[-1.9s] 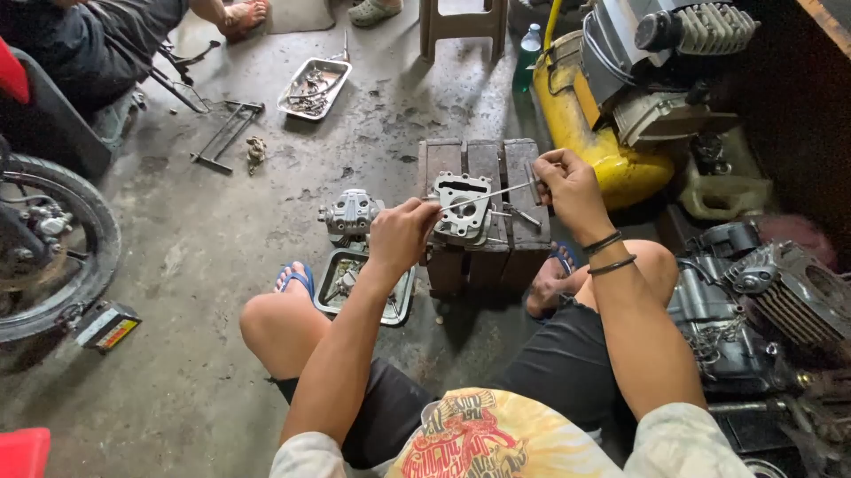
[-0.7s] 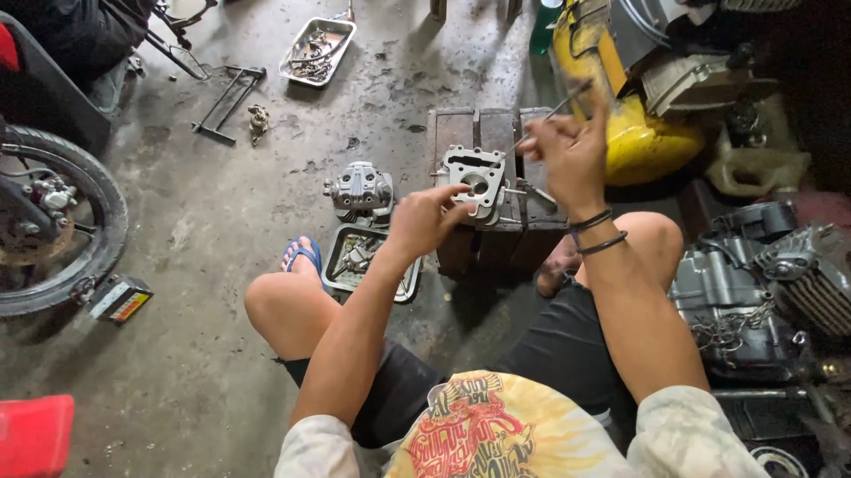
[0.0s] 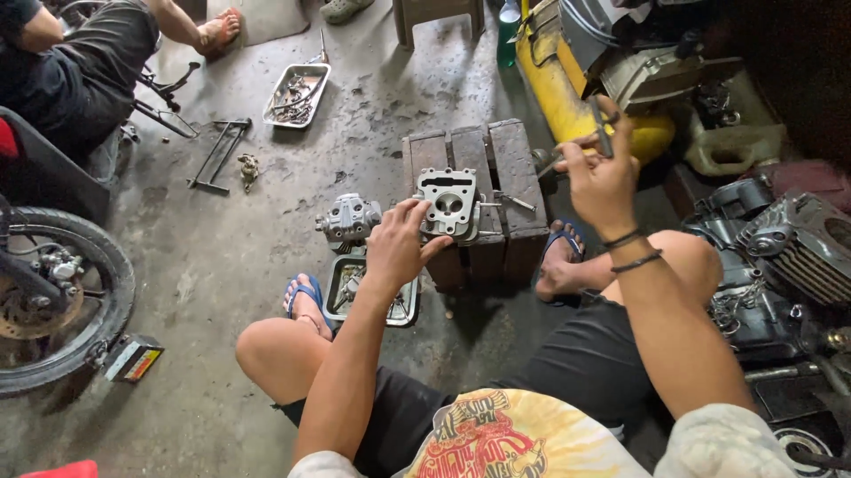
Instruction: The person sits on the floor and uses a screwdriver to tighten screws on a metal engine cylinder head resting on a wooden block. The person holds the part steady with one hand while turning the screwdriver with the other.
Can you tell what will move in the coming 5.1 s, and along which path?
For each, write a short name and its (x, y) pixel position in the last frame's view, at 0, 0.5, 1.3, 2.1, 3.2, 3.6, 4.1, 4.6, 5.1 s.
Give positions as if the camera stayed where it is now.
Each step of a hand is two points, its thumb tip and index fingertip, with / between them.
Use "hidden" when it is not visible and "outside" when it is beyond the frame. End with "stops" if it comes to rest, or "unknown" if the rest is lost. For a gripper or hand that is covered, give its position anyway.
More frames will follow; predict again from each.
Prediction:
T-handle socket wrench: (580, 146) (548, 151) (518, 156) (510, 175) (550, 191) stops
small flat metal scraper tool: (519, 203) (519, 203) (519, 203) hidden (486, 171) (485, 171) (498, 178) (495, 177) (493, 157)
left hand: (450, 240)/(428, 203) (456, 246)/(446, 206) (453, 249)/(443, 206) (453, 249)/(451, 207) (453, 236)/(414, 198) (453, 236)/(416, 196) (452, 236)/(415, 196) (451, 235)/(414, 195) (391, 198)/(389, 193)
right hand: (571, 143)/(605, 97) (539, 174)/(539, 142) (523, 166)/(517, 164) (517, 189)/(525, 183) (484, 166)/(492, 162) (479, 171)/(488, 169) (493, 179)/(498, 177) (493, 176)/(499, 177) (482, 166)/(486, 151)

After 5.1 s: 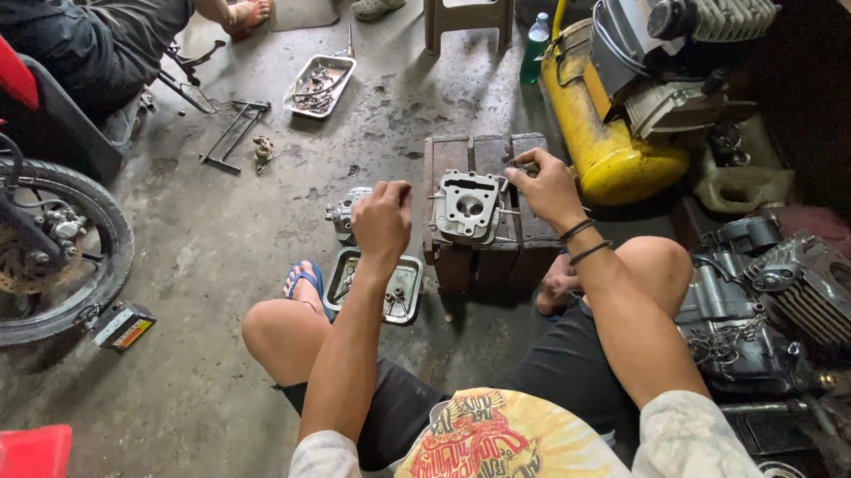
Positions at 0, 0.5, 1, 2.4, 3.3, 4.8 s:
small flat metal scraper tool: (519, 166) (503, 167) (486, 178) (492, 188) (522, 134) (576, 138)
left hand: (413, 194)/(411, 188) (414, 190)/(407, 182) (398, 194)/(395, 192) (434, 209)/(425, 212) (395, 173)/(402, 185) (332, 163)/(343, 173)
right hand: (507, 173)/(512, 160) (489, 168)/(497, 166) (483, 183)/(491, 178) (488, 194)/(493, 185) (514, 139)/(511, 150) (537, 126)/(535, 134)

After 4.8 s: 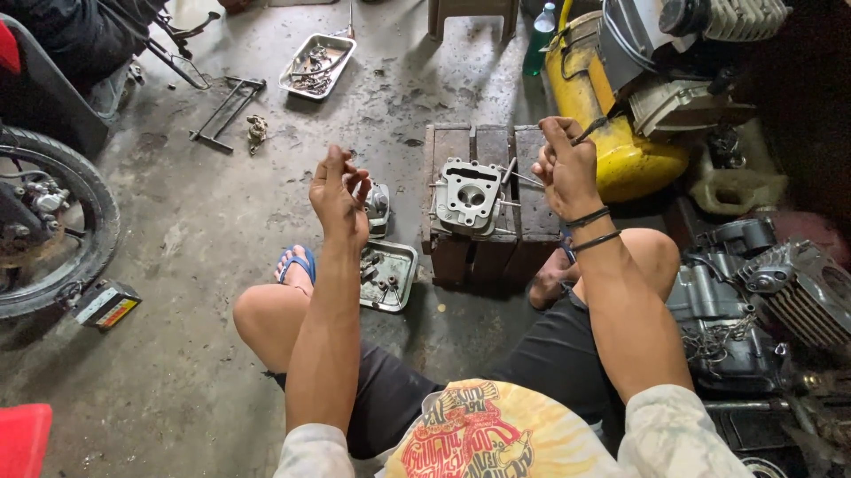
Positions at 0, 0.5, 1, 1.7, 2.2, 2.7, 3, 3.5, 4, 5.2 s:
small flat metal scraper tool: (585, 133) (509, 185) (505, 170) (491, 162) (484, 166) (477, 172) (463, 165) (460, 165) (462, 161) (469, 164)
left hand: (335, 146)/(346, 157) (368, 152)/(369, 155) (454, 215)/(443, 185) stops
right hand: (546, 118)/(543, 126) (504, 190)/(508, 185) (509, 177)/(505, 168) (491, 162)/(490, 153) (484, 168)/(484, 162) (482, 172)/(476, 168) (465, 166)/(461, 162) (463, 164)/(456, 157) (466, 159)/(457, 153) (472, 164)/(467, 155)

